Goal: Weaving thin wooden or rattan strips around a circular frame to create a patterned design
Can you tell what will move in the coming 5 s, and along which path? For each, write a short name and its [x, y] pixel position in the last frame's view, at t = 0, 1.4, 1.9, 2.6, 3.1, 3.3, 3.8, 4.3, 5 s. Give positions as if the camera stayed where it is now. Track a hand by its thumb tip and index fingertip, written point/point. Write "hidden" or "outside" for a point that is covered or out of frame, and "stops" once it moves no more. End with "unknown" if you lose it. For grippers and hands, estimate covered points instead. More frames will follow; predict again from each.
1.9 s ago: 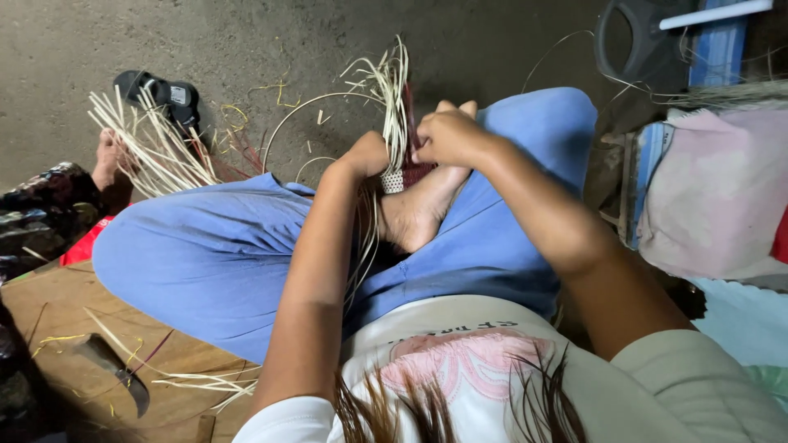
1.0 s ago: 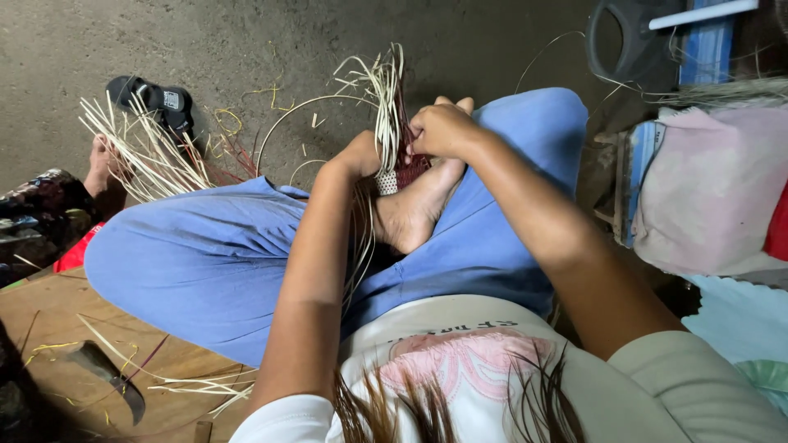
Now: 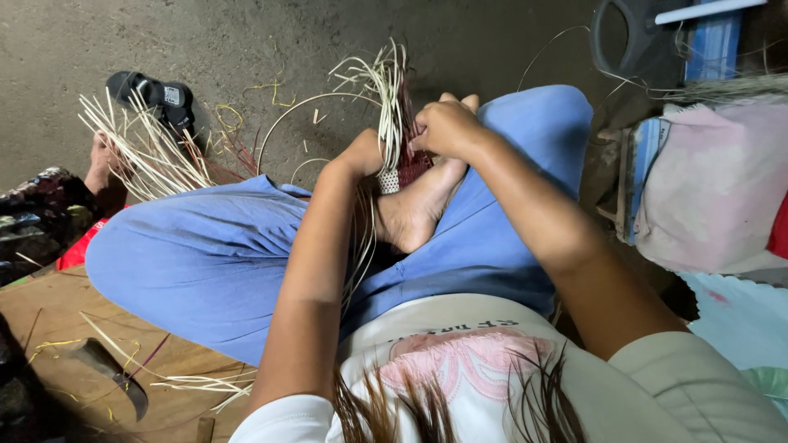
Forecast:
cream and maroon rattan weaving: [394, 174] [399, 175] [396, 175] [394, 175] [394, 123] [396, 147] [391, 157] [376, 175] [386, 191]
left hand: [397, 153]/[394, 154] [404, 150]/[403, 146] [405, 145]/[404, 139] [405, 145]/[405, 136] [405, 127]/[402, 114] [393, 123]/[388, 106] [403, 113]/[399, 98] [381, 36]/[374, 34] outside
right hand: [414, 146]/[424, 139] [430, 152]/[429, 150] [419, 142]/[422, 137] [404, 121]/[397, 114] [400, 153]/[411, 93] [403, 147]/[414, 110] [412, 163]/[400, 136] [414, 180]/[399, 161] [408, 273]/[431, 267]

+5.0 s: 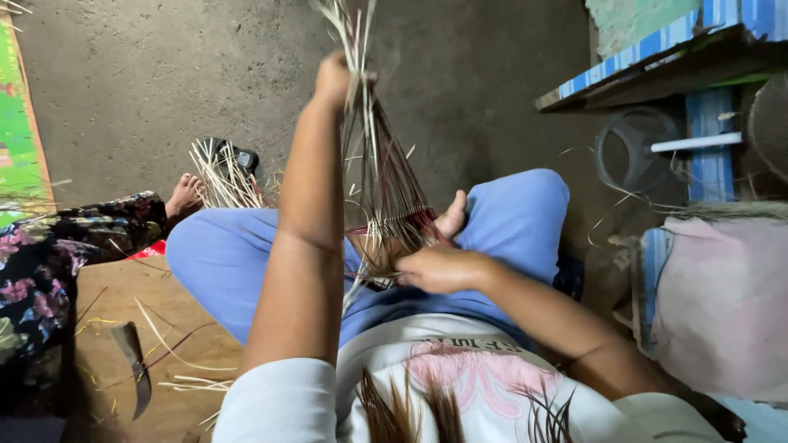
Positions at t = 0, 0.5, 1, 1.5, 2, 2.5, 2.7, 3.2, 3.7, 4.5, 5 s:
right hand: [401, 282]/[421, 280] [372, 307]/[368, 310] [323, 314]/[321, 312] [364, 263]/[361, 255] [395, 187]/[403, 193] unknown

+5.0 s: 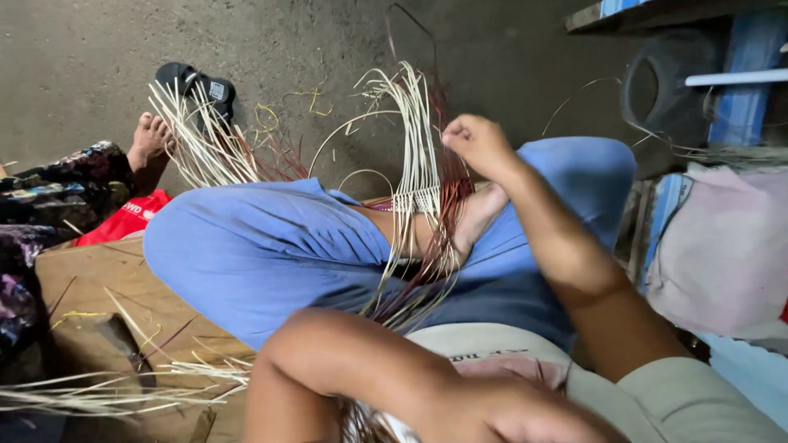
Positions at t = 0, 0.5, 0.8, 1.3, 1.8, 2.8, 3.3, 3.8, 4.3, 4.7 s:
cream and maroon rattan weaving: [425, 199] [427, 199] [429, 162] [448, 197] [435, 197] stops
right hand: [445, 139]/[446, 136] [433, 147]/[435, 142] [442, 71]/[437, 85] [428, 21]/[425, 27] [460, 167]/[459, 159] [439, 183]/[446, 170] [436, 168]/[449, 160] [436, 171]/[448, 167] [430, 144]/[447, 140] [427, 63]/[438, 64]

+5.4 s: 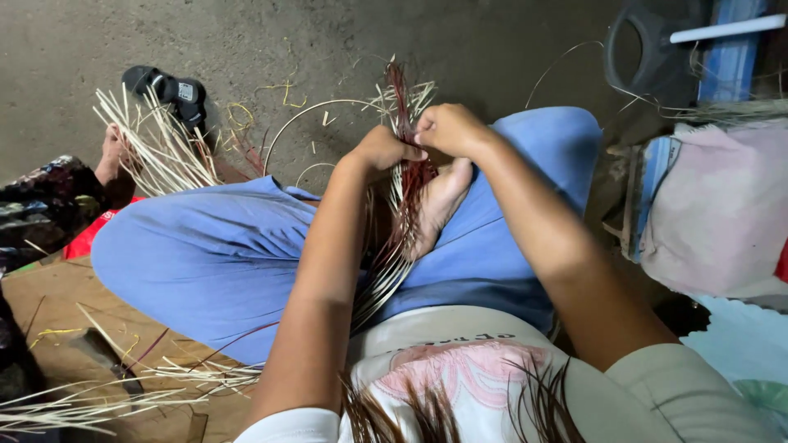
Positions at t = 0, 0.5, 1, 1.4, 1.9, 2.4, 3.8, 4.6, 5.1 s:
cream and maroon rattan weaving: [409, 182] [406, 181] [405, 181] [391, 160] [392, 159] [391, 159] [390, 162] [405, 201] [410, 188]
left hand: [426, 157]/[414, 151] [414, 140]/[403, 144] [394, 149]/[391, 133] [420, 179]/[422, 164] [425, 180]/[426, 163] [420, 178]/[424, 159] [417, 186]/[426, 164] [420, 159]/[417, 162] [414, 157]/[410, 155]
right hand: [413, 137]/[418, 132] [424, 148]/[425, 157] [412, 127]/[424, 130] [460, 92]/[468, 88] [516, 50]/[505, 57] [513, 17]/[495, 31] [430, 157]/[431, 151] [436, 207]/[433, 202] [438, 3]/[415, 27]

